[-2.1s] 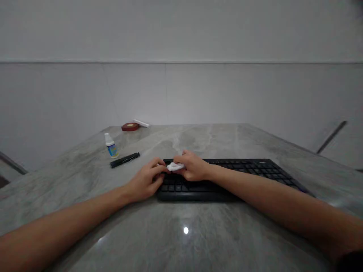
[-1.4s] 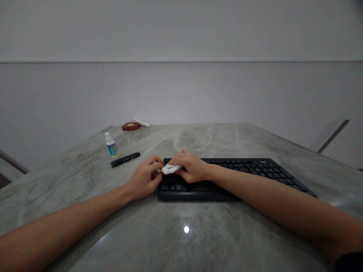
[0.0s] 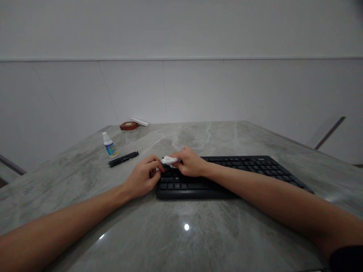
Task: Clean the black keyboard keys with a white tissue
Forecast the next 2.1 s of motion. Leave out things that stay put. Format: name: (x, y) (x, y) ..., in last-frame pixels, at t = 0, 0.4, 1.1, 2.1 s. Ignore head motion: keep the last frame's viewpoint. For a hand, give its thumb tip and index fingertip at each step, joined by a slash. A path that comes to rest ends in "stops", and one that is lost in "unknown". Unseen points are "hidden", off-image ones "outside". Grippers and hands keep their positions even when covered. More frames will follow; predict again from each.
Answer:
right hand: (175, 164)/(172, 167) (175, 164)/(172, 168) (174, 164)/(168, 158) (173, 164)/(167, 157)

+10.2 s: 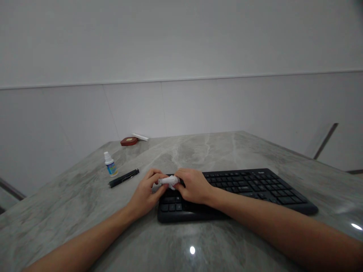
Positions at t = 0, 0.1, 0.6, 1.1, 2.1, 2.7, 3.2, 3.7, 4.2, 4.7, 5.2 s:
left hand: (166, 184)/(170, 179) (166, 184)/(170, 179) (166, 182)/(169, 179) (166, 183)/(169, 180) (164, 182)/(169, 178) (163, 183)/(167, 174) (163, 184)/(169, 176) (162, 187)/(167, 190) (160, 189)/(165, 194) (160, 190)/(168, 193) (160, 190)/(170, 191)

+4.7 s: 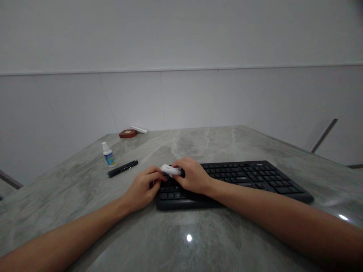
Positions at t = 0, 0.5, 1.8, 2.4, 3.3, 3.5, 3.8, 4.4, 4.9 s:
left hand: (159, 180)/(167, 183) (159, 180)/(169, 181) (159, 182)/(171, 182) (157, 180)/(166, 186) (157, 181)/(166, 185) (158, 181)/(167, 185) (158, 181)/(167, 185) (155, 180)/(161, 188) (154, 179)/(162, 187)
right hand: (175, 175)/(172, 170) (177, 173)/(174, 171) (179, 178)/(175, 177) (174, 178)/(171, 177) (175, 173)/(174, 173) (173, 173)/(173, 172) (173, 173)/(171, 171) (178, 172)/(166, 172) (177, 175)/(168, 172)

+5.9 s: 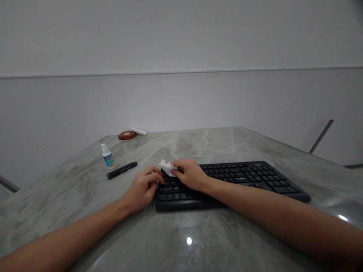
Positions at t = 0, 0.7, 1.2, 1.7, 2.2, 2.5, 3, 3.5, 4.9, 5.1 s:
white tissue: (167, 168) (169, 168) (171, 169) (171, 173) (168, 168) (169, 168) (166, 171) (167, 172) (168, 167) (171, 177)
left hand: (156, 180)/(164, 186) (155, 181)/(164, 187) (156, 181)/(164, 186) (156, 181)/(164, 186) (155, 181)/(164, 186) (155, 181)/(164, 186) (155, 181)/(164, 186) (156, 180)/(167, 181) (160, 175)/(163, 171) (162, 177)/(166, 174)
right hand: (173, 172)/(166, 168) (175, 172)/(173, 175) (177, 172)/(179, 177) (178, 174)/(178, 179) (173, 170)/(171, 173) (174, 170)/(172, 172) (172, 173)/(171, 175) (174, 176)/(173, 176) (169, 176)/(172, 160) (165, 184)/(161, 166)

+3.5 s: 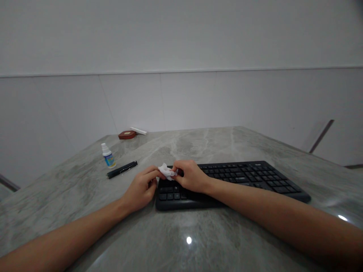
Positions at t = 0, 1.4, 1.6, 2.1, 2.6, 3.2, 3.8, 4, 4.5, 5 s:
white tissue: (167, 172) (168, 167) (171, 176) (180, 168) (181, 171) (181, 171) (182, 171) (180, 170) stops
left hand: (156, 180)/(167, 180) (160, 174)/(163, 170) (162, 176)/(166, 174) (166, 184)/(175, 180) stops
right hand: (174, 176)/(173, 176) (169, 175)/(172, 160) (165, 184)/(161, 165) (177, 172)/(173, 169) (180, 174)/(174, 172) (182, 173)/(174, 173) (179, 177)/(173, 176) (180, 173)/(171, 170) stops

